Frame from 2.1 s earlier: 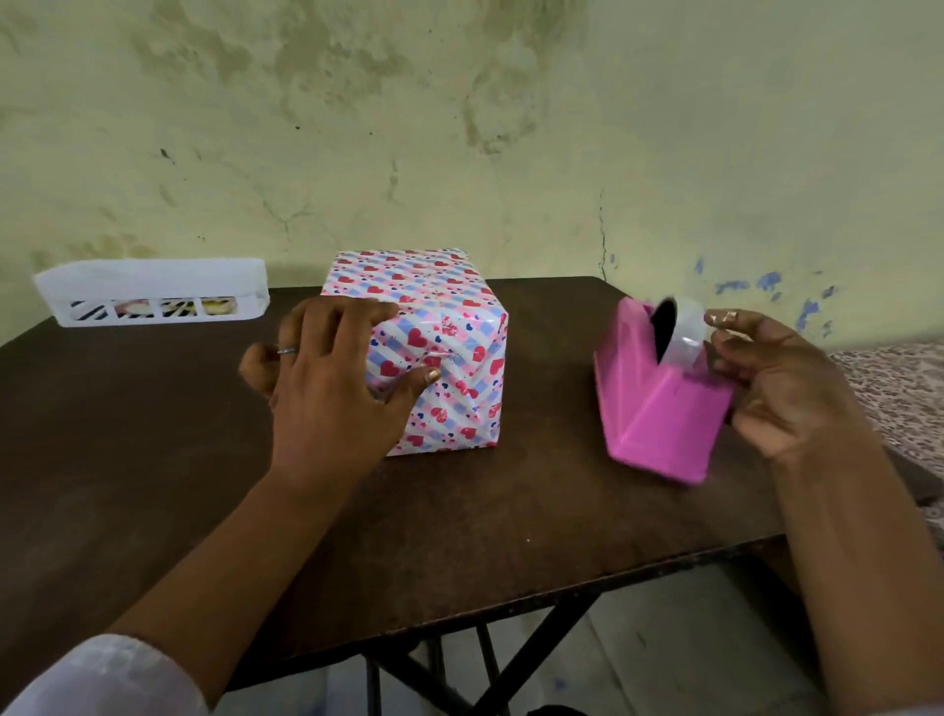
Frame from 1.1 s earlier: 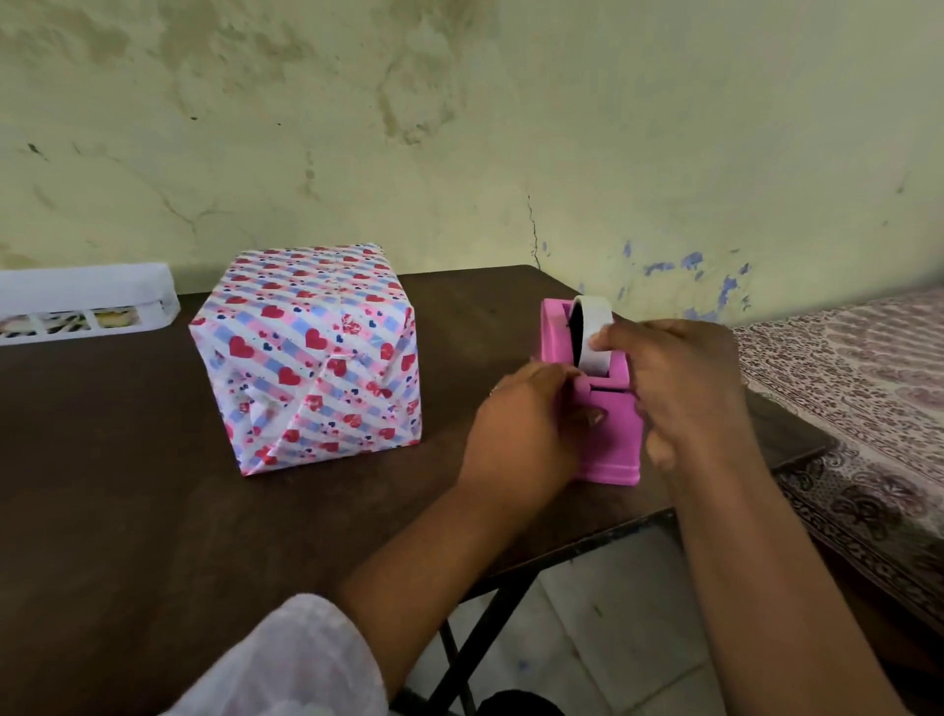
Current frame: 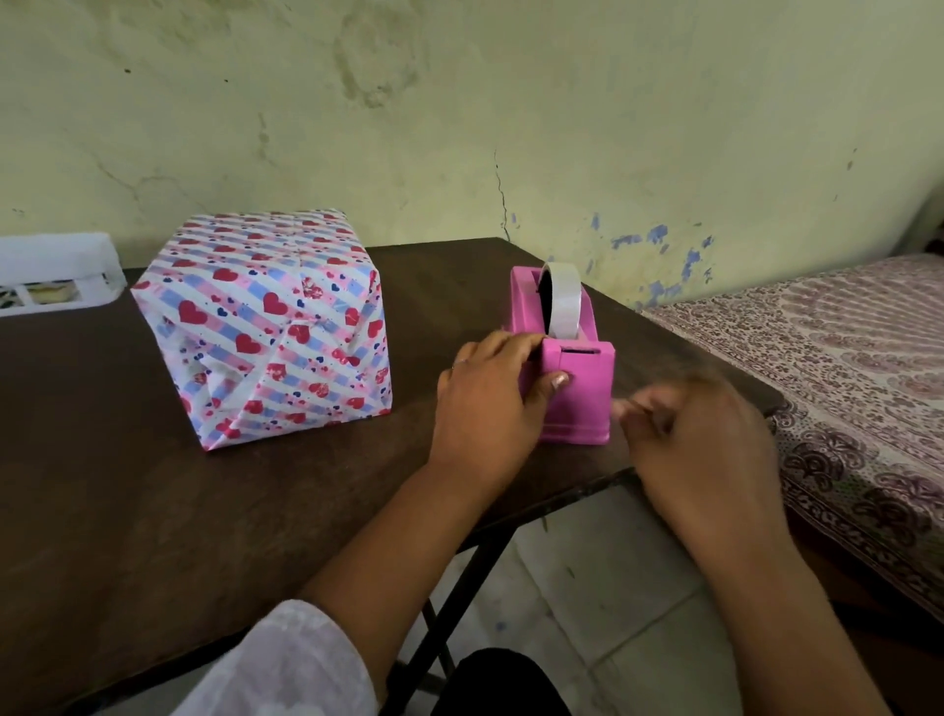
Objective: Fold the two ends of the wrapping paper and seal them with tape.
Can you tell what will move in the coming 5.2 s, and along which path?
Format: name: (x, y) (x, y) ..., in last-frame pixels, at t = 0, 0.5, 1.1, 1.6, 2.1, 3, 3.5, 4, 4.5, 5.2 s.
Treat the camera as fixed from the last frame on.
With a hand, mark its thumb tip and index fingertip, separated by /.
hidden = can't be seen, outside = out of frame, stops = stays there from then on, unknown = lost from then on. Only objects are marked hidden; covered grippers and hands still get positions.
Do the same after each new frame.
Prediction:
piece of clear tape: (619, 406) (414, 432) (248, 420) (248, 424) (248, 400) (244, 383) hidden hidden hidden hidden
left hand: (562, 363)/(545, 329) (414, 412)/(416, 401) (236, 408)/(238, 415) (238, 427)/(60, 260) (257, 383)/(180, 269) (255, 376)/(175, 271) (206, 384)/(146, 258) (478, 419)/(463, 355) (561, 372)/(553, 341) (559, 374)/(548, 334)
right hand: (616, 406)/(621, 435) (408, 443)/(397, 455) (247, 444)/(264, 415) (266, 416)/(270, 424) (259, 399)/(254, 406) (255, 366)/(303, 404) (367, 359)/(409, 423) (586, 318)/(581, 347) (580, 299)/(580, 302) (590, 370)/(594, 391)

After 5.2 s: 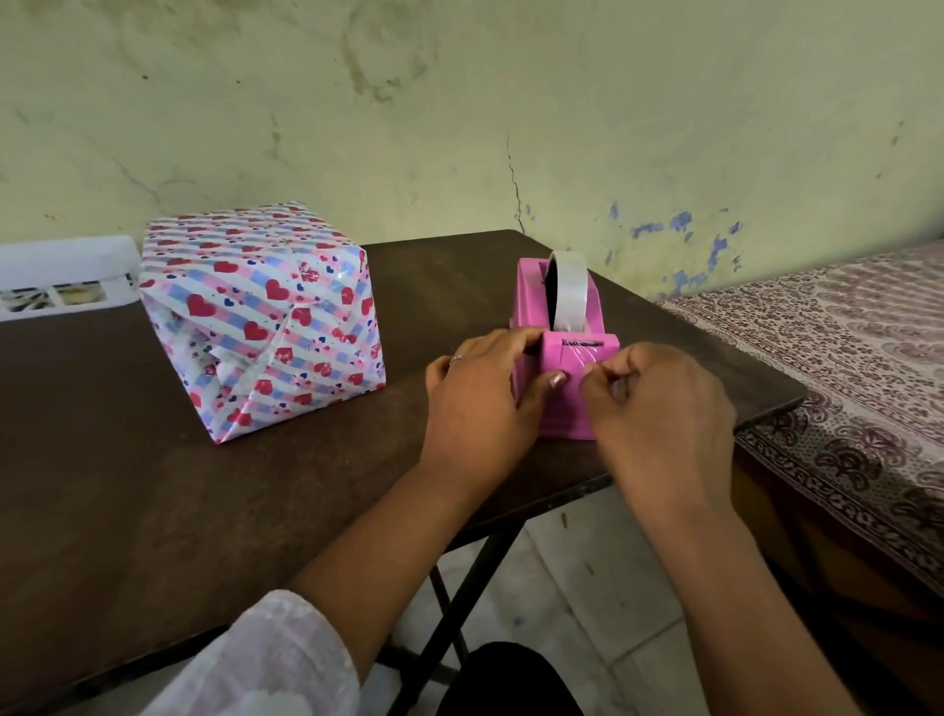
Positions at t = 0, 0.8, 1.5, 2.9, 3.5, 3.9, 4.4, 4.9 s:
gift box wrapped in heart-patterned paper: (265, 319) (265, 319) (265, 319) (241, 299) (266, 308) (262, 306) (257, 306) (249, 308)
piece of clear tape: (584, 359) (507, 403) (267, 477) (207, 349) hidden hidden hidden hidden
left hand: (559, 365)/(549, 324) (491, 362)/(512, 379) (262, 449)/(263, 436) (209, 341)/(130, 272) (263, 349)/(108, 238) (241, 361)/(159, 242) (266, 367)/(151, 260) (257, 340)/(128, 247)
right hand: (589, 361)/(594, 381) (512, 412)/(503, 424) (269, 470)/(255, 459) (196, 329)/(263, 327) (322, 344)/(376, 325) (296, 339)/(353, 280) (325, 331)/(349, 287) (308, 357)/(346, 294)

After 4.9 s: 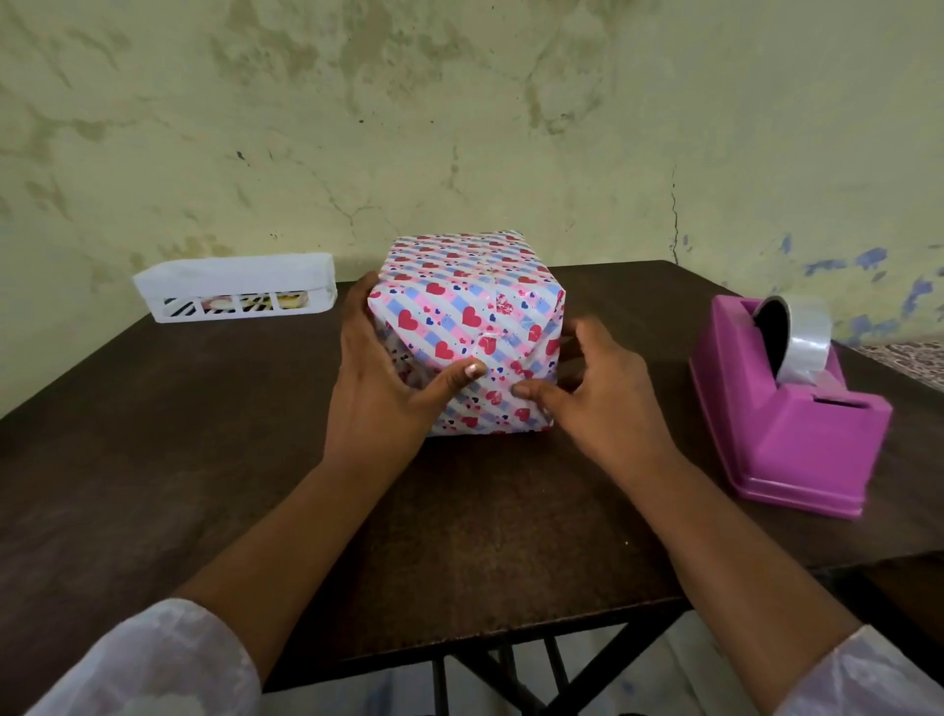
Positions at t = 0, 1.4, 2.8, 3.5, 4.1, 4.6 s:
piece of clear tape: hidden hidden (660, 453) (549, 400) (509, 366) (501, 362)
left hand: (486, 362)/(381, 268) (808, 418)/(792, 378) (658, 448)/(666, 438) (537, 418)/(501, 345) (502, 353)/(442, 279) (498, 350)/(443, 284)
right hand: (513, 380)/(548, 322) (881, 344)/(888, 343) (656, 464)/(642, 454) (560, 400)/(560, 404) (514, 365)/(527, 368) (506, 355)/(530, 367)

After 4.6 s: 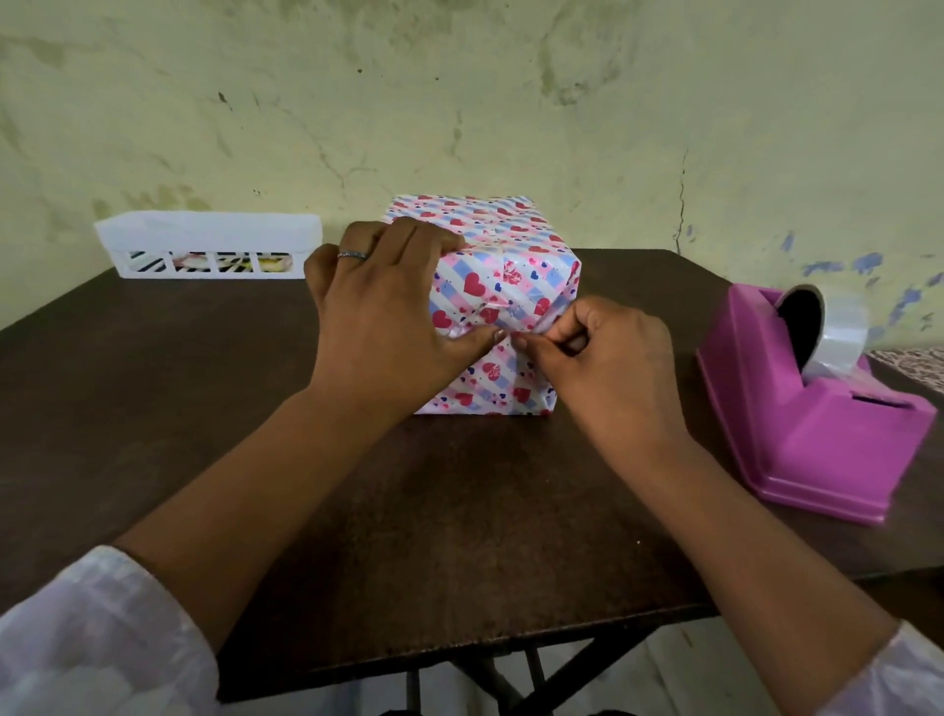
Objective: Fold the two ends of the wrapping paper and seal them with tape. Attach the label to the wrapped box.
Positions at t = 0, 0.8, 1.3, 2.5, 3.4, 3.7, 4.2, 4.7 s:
gift box wrapped in heart-patterned paper: (482, 301) (470, 304) (470, 311) (498, 296) (478, 254) (471, 330) (476, 325) (483, 319)
left hand: (509, 324)/(449, 248) (402, 240)/(377, 256) (293, 234)/(310, 260) (451, 274)/(347, 121) (251, 134)/(283, 134) (339, 216)/(346, 189) (362, 220)/(374, 227) (377, 230)/(396, 256)
right hand: (515, 332)/(541, 345) (579, 269)/(558, 286) (593, 303)/(604, 267) (608, 313)/(626, 220) (696, 175)/(623, 194) (585, 272)/(582, 212) (565, 241)/(547, 260) (589, 238)/(566, 255)

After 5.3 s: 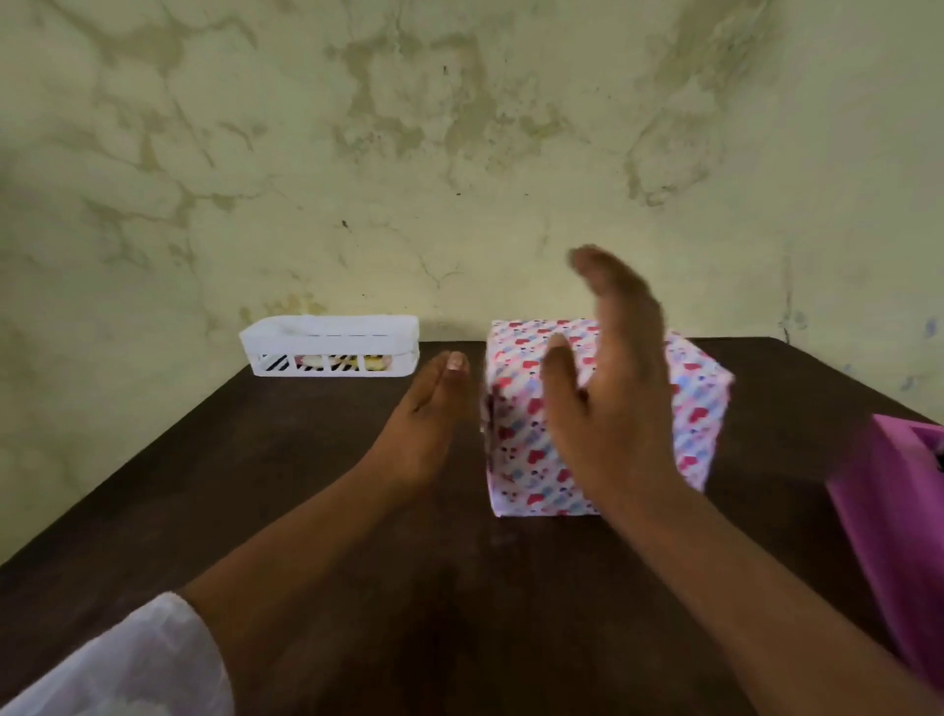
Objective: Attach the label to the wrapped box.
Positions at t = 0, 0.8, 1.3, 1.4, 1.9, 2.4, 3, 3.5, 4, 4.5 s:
white plastic basket: (332, 345) (328, 333) (304, 343) (291, 370) (191, 582) (182, 594) stops
yellow gift label: (376, 362) (376, 362) (376, 362) (376, 362) (376, 362) (376, 362) (380, 488) (355, 437) (331, 484) (326, 501)
left hand: (460, 352)/(478, 347) (291, 349)/(298, 318) (251, 352)/(270, 346) (230, 372)/(253, 367) (120, 593)/(126, 610) (272, 556)/(301, 525) (272, 540)/(291, 521) (236, 463)/(257, 461) (263, 480)/(271, 471) (269, 506)/(267, 510)
right hand: (562, 336)/(580, 257) (359, 349)/(353, 310) (352, 351)/(346, 352) (345, 369)/(337, 368) (263, 542)/(252, 555) (340, 537)/(317, 518) (309, 505)/(294, 510) (330, 441)/(321, 450) (291, 492)/(298, 479) (277, 523)/(273, 511)

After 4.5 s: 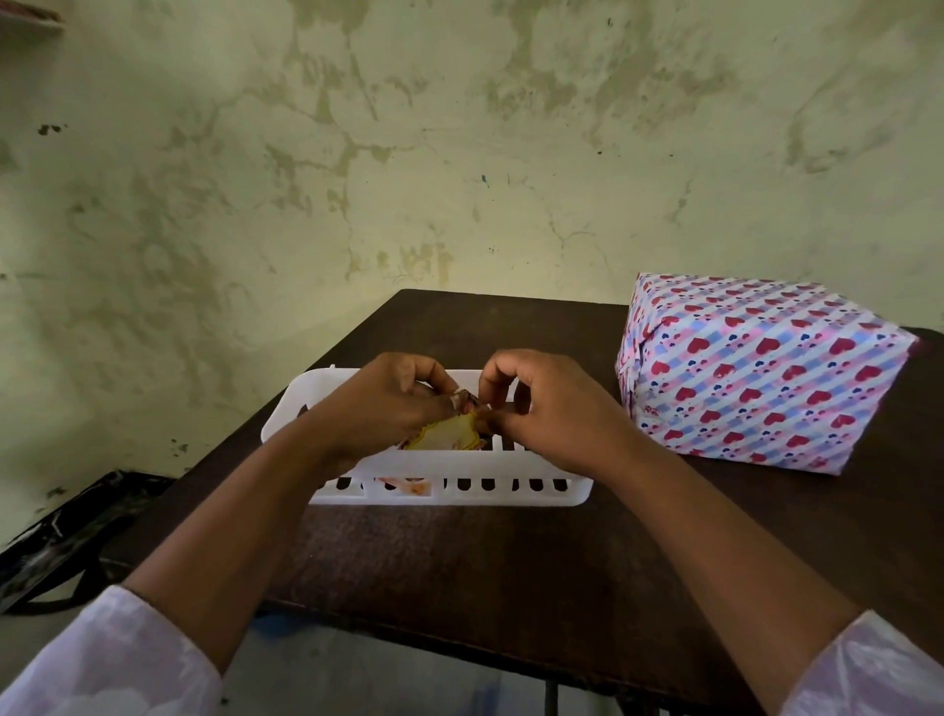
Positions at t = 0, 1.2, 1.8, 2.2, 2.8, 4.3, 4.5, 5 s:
yellow gift label: (447, 430) (474, 421) (653, 389) (683, 381) (755, 440) (760, 276) (746, 291) (764, 297)
white label backing paper: hidden (463, 386) (488, 373) (508, 362) (626, 542) (664, 492) stops
left hand: (468, 400)/(465, 403) (449, 379)/(456, 393) (437, 405)/(433, 403) (482, 325)/(508, 329) (644, 474)/(633, 452) (726, 255)/(707, 262) (715, 279)/(690, 281) (762, 281)/(759, 277)
right hand: (473, 415)/(475, 403) (480, 391)/(477, 392) (664, 326)/(673, 321) (679, 351)/(687, 333) (748, 404)/(764, 336) (802, 250)/(801, 266) (785, 271)/(788, 284) (780, 281)/(759, 262)

